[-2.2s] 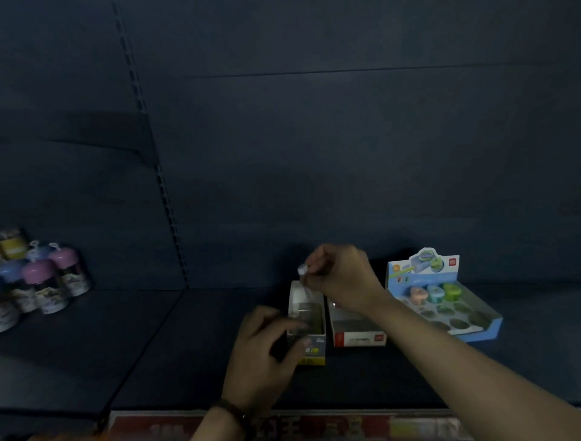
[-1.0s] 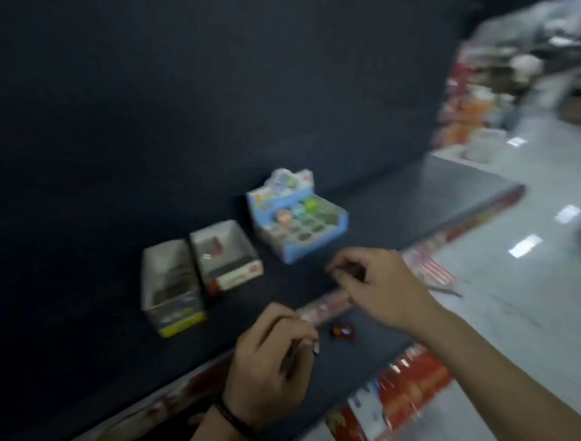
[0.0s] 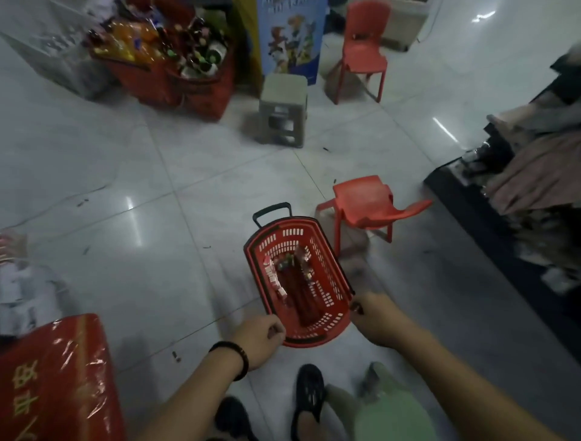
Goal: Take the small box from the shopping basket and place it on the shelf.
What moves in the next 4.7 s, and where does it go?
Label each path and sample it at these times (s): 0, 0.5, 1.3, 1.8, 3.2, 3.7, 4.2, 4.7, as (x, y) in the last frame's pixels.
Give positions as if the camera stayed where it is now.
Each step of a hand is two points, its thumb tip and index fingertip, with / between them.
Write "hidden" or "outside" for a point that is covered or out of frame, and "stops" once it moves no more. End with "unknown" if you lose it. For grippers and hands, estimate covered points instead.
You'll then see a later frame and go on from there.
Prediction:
left hand: (282, 334)/(284, 340) (302, 279)/(304, 280) (310, 258)/(311, 265) (303, 262)/(311, 271) unknown
right hand: (349, 310)/(349, 317) (322, 253)/(323, 248) (319, 242)/(321, 240) (320, 242)/(320, 239) unknown

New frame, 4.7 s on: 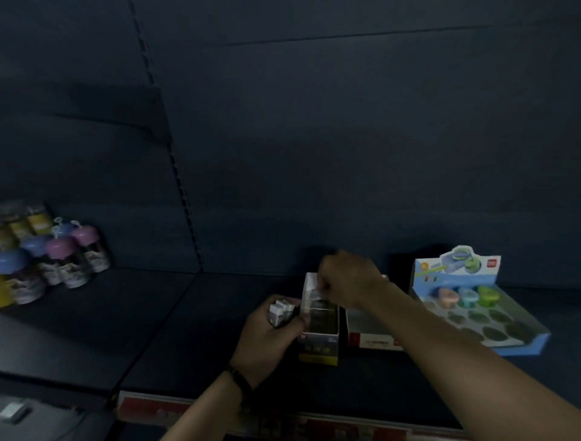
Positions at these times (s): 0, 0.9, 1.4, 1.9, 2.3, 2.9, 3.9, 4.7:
small grey and yellow eraser box: (286, 308) (310, 268) (308, 315) hidden hidden hidden hidden hidden
small grey and yellow eraser box: (281, 312) (289, 268) (286, 308) (282, 307) (275, 284) (314, 276) hidden hidden
small grey and yellow eraser box: (275, 315) (275, 276) (273, 319) (274, 323) (257, 285) (265, 293) (287, 316) (294, 273)
left hand: (303, 317)/(301, 310) (294, 278)/(301, 273) (291, 322)/(294, 321) (303, 340)/(292, 311) (273, 284)/(285, 281) (272, 293)/(281, 292) (289, 322)/(291, 314) (278, 274)/(275, 277)
right hand: (323, 289)/(325, 287) (317, 262)/(314, 266) (311, 312)/(309, 314) (315, 319)/(304, 326) (301, 283)/(300, 275) (320, 272)/(319, 270) (320, 319)/(310, 321) (296, 290)/(297, 271)

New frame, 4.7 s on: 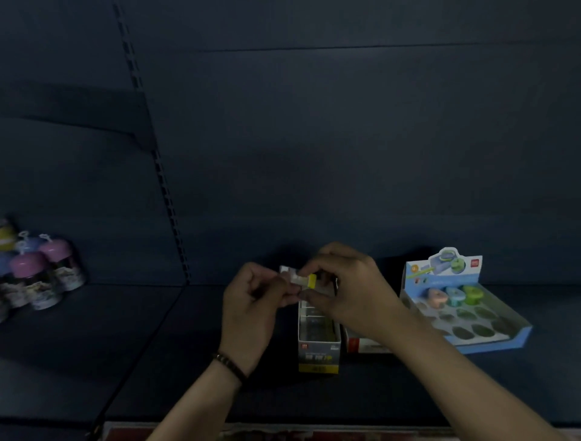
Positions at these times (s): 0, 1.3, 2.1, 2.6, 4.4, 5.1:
small grey and yellow eraser box: (298, 278) (317, 303) hidden hidden hidden hidden
left hand: (282, 280)/(278, 283) (307, 343)/(310, 338) unknown
right hand: (302, 296)/(302, 276) (326, 300)/(315, 301) unknown

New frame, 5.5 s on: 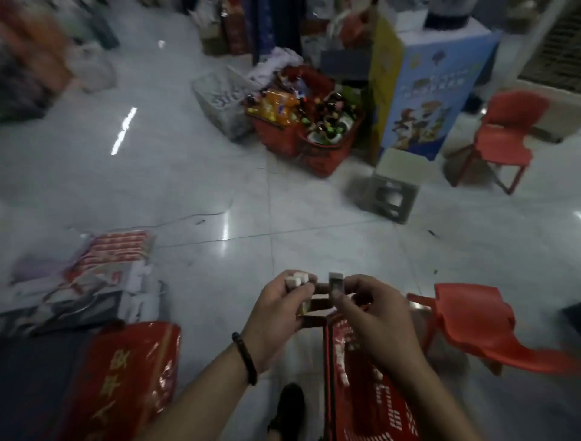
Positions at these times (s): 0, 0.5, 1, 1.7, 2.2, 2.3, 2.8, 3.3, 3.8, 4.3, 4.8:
small grey and yellow eraser box: (336, 286) outside hidden hidden hidden hidden hidden hidden hidden hidden hidden
small grey and yellow eraser box: (302, 283) outside hidden hidden hidden hidden hidden hidden hidden hidden hidden
small grey and yellow eraser box: (293, 285) outside hidden hidden hidden hidden hidden hidden hidden hidden hidden
left hand: (309, 289)/(317, 285) outside unknown
right hand: (335, 288)/(333, 295) outside unknown

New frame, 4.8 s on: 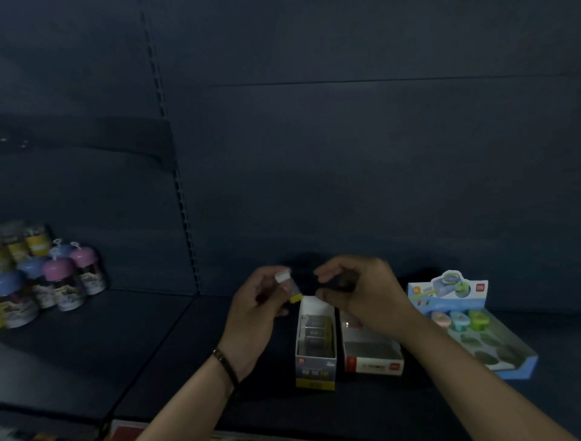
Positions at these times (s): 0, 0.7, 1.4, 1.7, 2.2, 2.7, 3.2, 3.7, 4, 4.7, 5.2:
small grey and yellow eraser box: (289, 286) (318, 310) (316, 318) hidden hidden hidden hidden hidden hidden hidden hidden
left hand: (286, 286)/(290, 275) (310, 347)/(306, 354) (312, 354)/(311, 356) (376, 352)/(373, 361) unknown
right hand: (319, 295)/(318, 277) (326, 306)/(323, 306) (325, 309)/(327, 318) (396, 334)/(378, 326) unknown

